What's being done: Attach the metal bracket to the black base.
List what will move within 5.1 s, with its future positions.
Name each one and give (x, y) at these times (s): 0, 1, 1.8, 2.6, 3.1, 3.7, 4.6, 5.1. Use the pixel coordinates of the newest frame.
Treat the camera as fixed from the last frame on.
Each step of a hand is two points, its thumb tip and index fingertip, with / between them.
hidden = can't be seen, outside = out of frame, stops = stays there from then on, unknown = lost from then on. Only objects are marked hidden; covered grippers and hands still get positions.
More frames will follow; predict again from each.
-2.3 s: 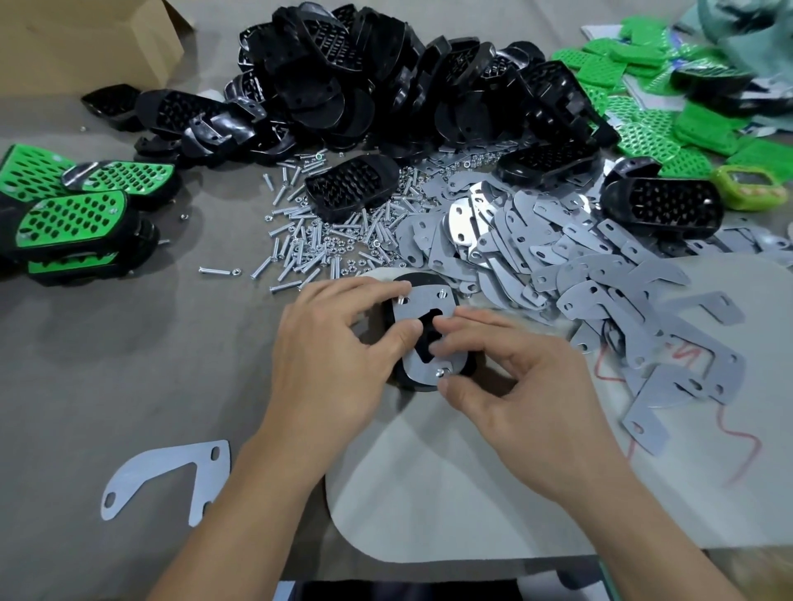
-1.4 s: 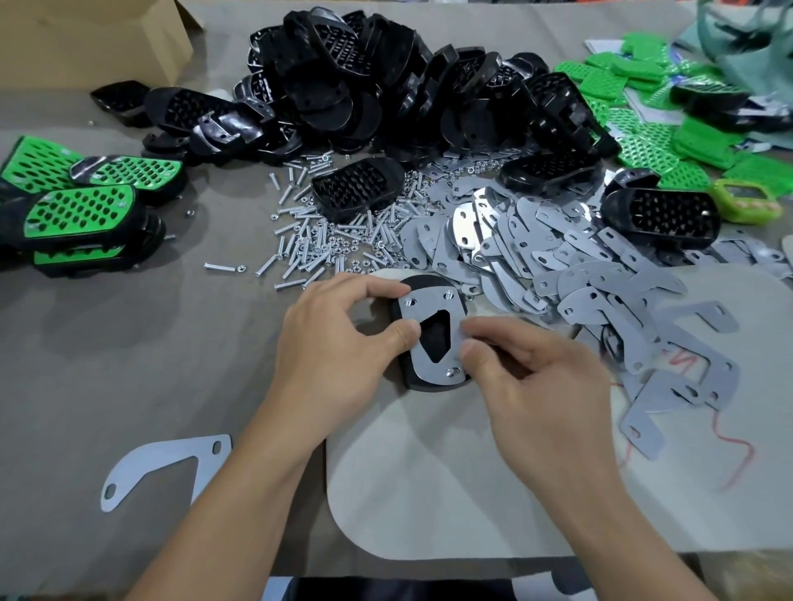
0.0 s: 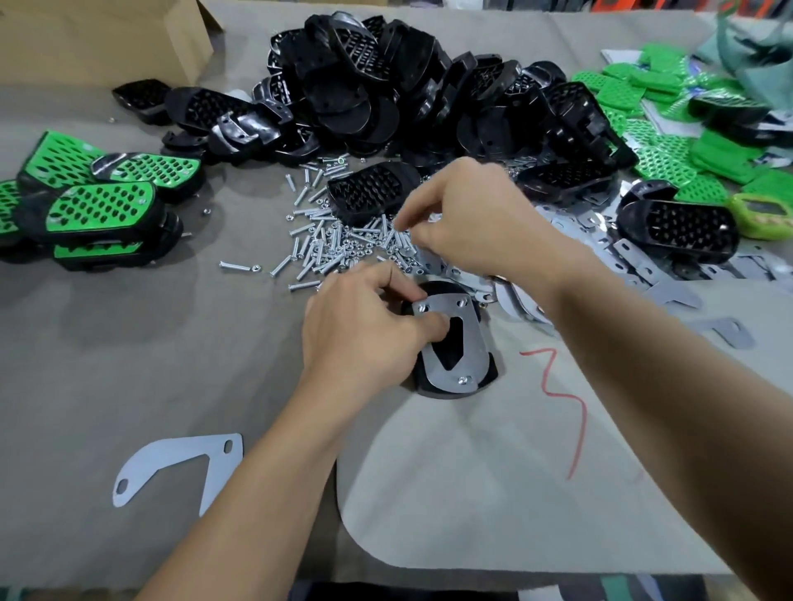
left hand: (453, 315)/(428, 283) (450, 314)/(430, 274) (452, 317)/(427, 282) (453, 311)/(459, 299) (459, 308)/(468, 284) (460, 311)/(467, 282) (445, 312)/(450, 297) (455, 309)/(464, 275)
right hand: (424, 224)/(394, 232) (371, 242)/(363, 250) (462, 298)/(462, 300) (462, 292)/(466, 308) (451, 286)/(490, 316) (469, 291)/(470, 307) (401, 217)/(396, 216) (473, 251)/(469, 259)

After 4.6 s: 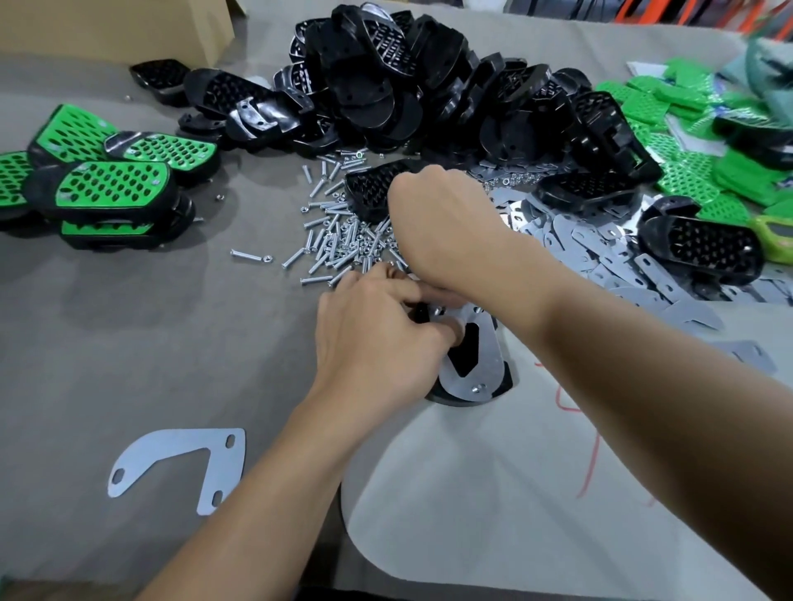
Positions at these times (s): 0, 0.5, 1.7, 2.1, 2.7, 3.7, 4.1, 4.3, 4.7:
small silver nut: hidden hidden (474, 302) (491, 278) (501, 319) (491, 309) (476, 308) hidden hidden
left hand: (460, 317)/(468, 302) (473, 315)/(485, 281) (476, 313)/(482, 272) (476, 316)/(482, 271) (471, 315)/(481, 274) (474, 315)/(479, 274) (473, 313)/(478, 273) (478, 316)/(483, 284) (463, 315)/(468, 315)
right hand: (421, 216)/(418, 215) (495, 256)/(491, 264) (478, 303)/(477, 307) (497, 276)/(506, 309) (510, 322)/(499, 324) (487, 307)/(503, 319) (487, 305)/(480, 313) (489, 315)/(490, 320) (476, 306)/(468, 314)

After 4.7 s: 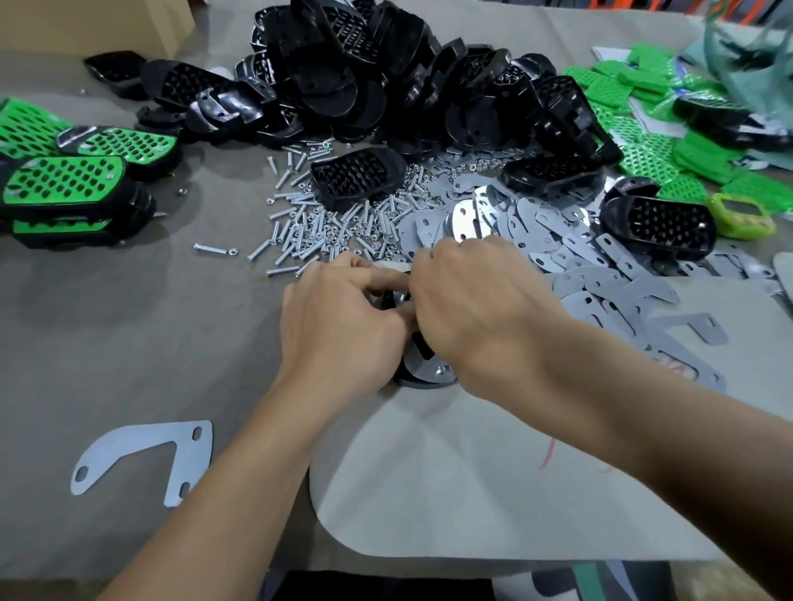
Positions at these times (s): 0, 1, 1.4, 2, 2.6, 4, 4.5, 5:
left hand: (426, 298)/(431, 297) (445, 296)/(446, 276) (442, 297)/(447, 278) (440, 296)/(444, 279) (438, 297)/(441, 279) (431, 302)/(421, 289) (426, 297)/(423, 281) (430, 297)/(399, 277)
right hand: (439, 289)/(429, 296) (459, 290)/(457, 296) (458, 291)/(447, 291) (450, 290)/(443, 298) (454, 275)/(464, 288) (371, 212)/(361, 209) (369, 233)/(357, 243) (415, 289)/(406, 293)

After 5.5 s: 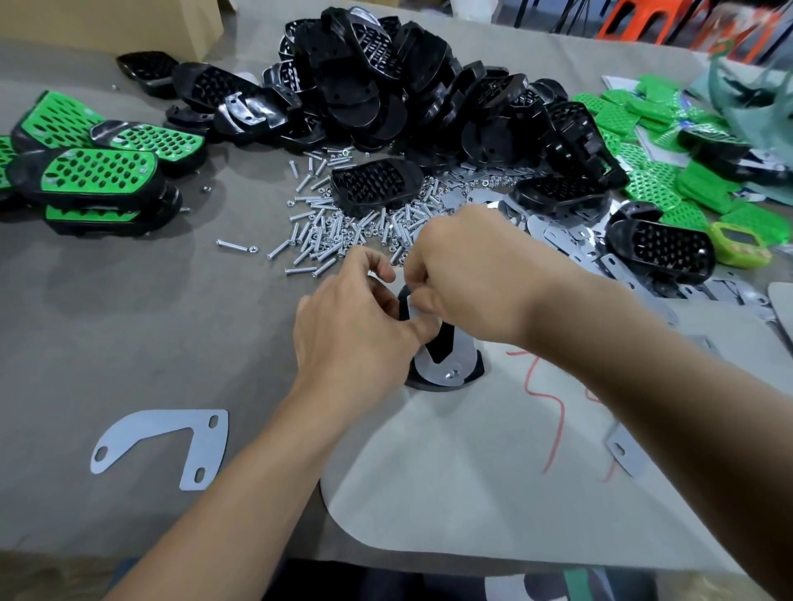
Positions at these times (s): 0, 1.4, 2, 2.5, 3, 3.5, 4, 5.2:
left hand: (434, 309)/(388, 284) (417, 318)/(400, 297) (417, 321)/(397, 292) (424, 322)/(404, 293) (420, 321)/(402, 292) (418, 320)/(401, 289) (436, 326)/(400, 298) (431, 324)/(394, 305)
right hand: (425, 288)/(443, 295) (422, 290)/(420, 301) (399, 284)/(437, 310) (449, 288)/(445, 309) (437, 293)/(445, 314) (439, 305)/(438, 316) (429, 295)/(421, 304) (416, 289)/(423, 292)

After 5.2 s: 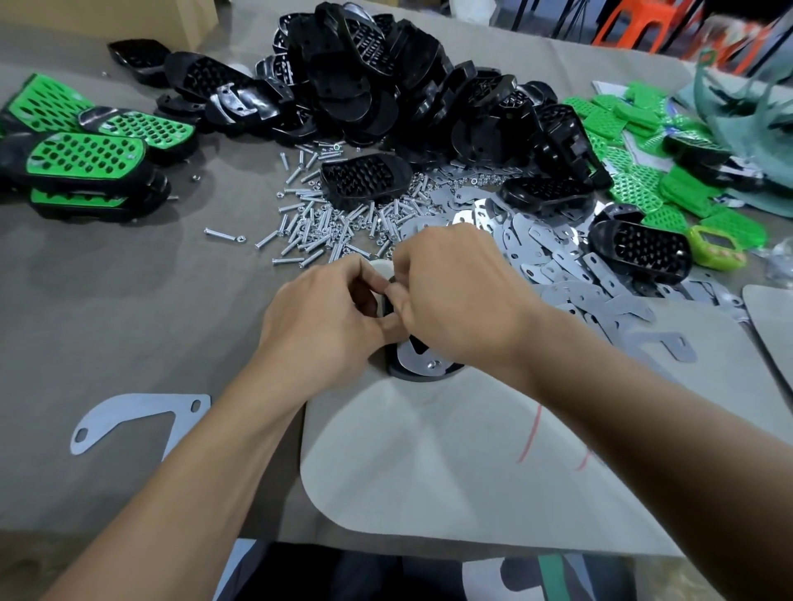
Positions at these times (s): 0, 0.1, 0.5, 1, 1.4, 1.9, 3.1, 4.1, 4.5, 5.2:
black base with metal bracket: (419, 340) (419, 340) (414, 343) (416, 352) (422, 354) (421, 354) (419, 360) (413, 362) (406, 370) (405, 372)
left hand: (415, 316)/(380, 297) (416, 316)/(381, 296) (420, 322)/(390, 289) (409, 326)/(383, 299) (411, 324)/(377, 304) (412, 323)/(382, 300) (405, 324)/(389, 296) (397, 321)/(375, 305) (383, 316)/(369, 307) (371, 311)/(364, 307)
right hand: (401, 281)/(408, 284) (405, 282)/(409, 288) (389, 278)/(409, 291) (403, 289)/(408, 298) (407, 269)/(402, 283) (402, 274)/(409, 282) (393, 281)/(413, 273) (394, 272)/(388, 274) (386, 268)/(392, 271) (387, 282)/(394, 276)

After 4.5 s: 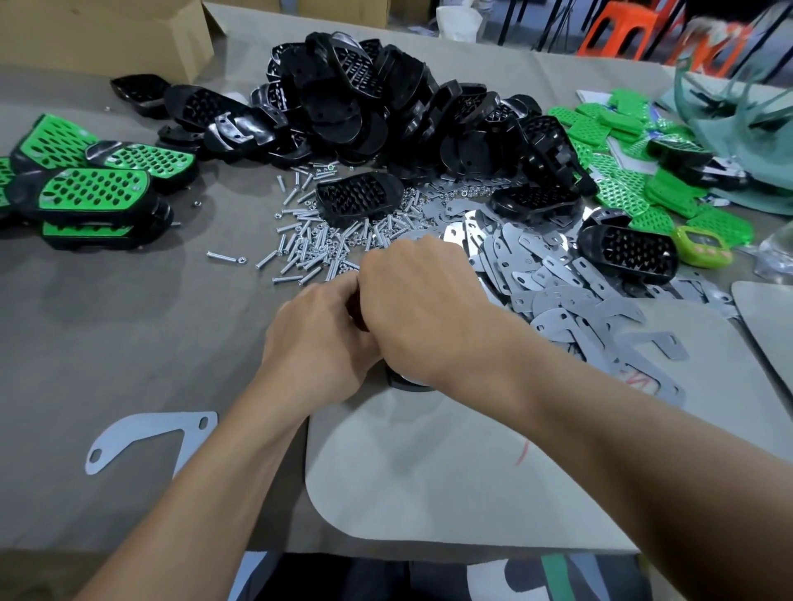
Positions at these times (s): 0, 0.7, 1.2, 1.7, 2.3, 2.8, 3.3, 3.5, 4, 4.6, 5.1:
black base with metal bracket: (404, 379) (403, 381) (418, 370) (397, 382) (415, 337) (389, 287) (384, 320) (372, 325) (363, 330) (358, 332) (358, 335)
small silver nut: hidden hidden hidden hidden (404, 309) (365, 292) (374, 355) (381, 356) stops
left hand: (379, 328)/(366, 320) (368, 324)/(362, 321) (397, 332)/(372, 319) (360, 317)/(358, 319) (411, 332)/(395, 310) (382, 306)/(377, 260) (380, 297)/(372, 249) (368, 302)/(360, 249) (357, 277)/(383, 263) (341, 280)/(360, 282) (346, 287)/(361, 287)
right hand: (381, 282)/(385, 286) (382, 296)/(387, 290) (384, 283)/(394, 286) (369, 287)/(376, 287) (425, 336)/(415, 294) (411, 288)/(430, 223) (395, 297)/(377, 264) (390, 290)/(378, 268) (372, 299)/(369, 263) (393, 241)/(369, 251) (374, 234)/(380, 218)

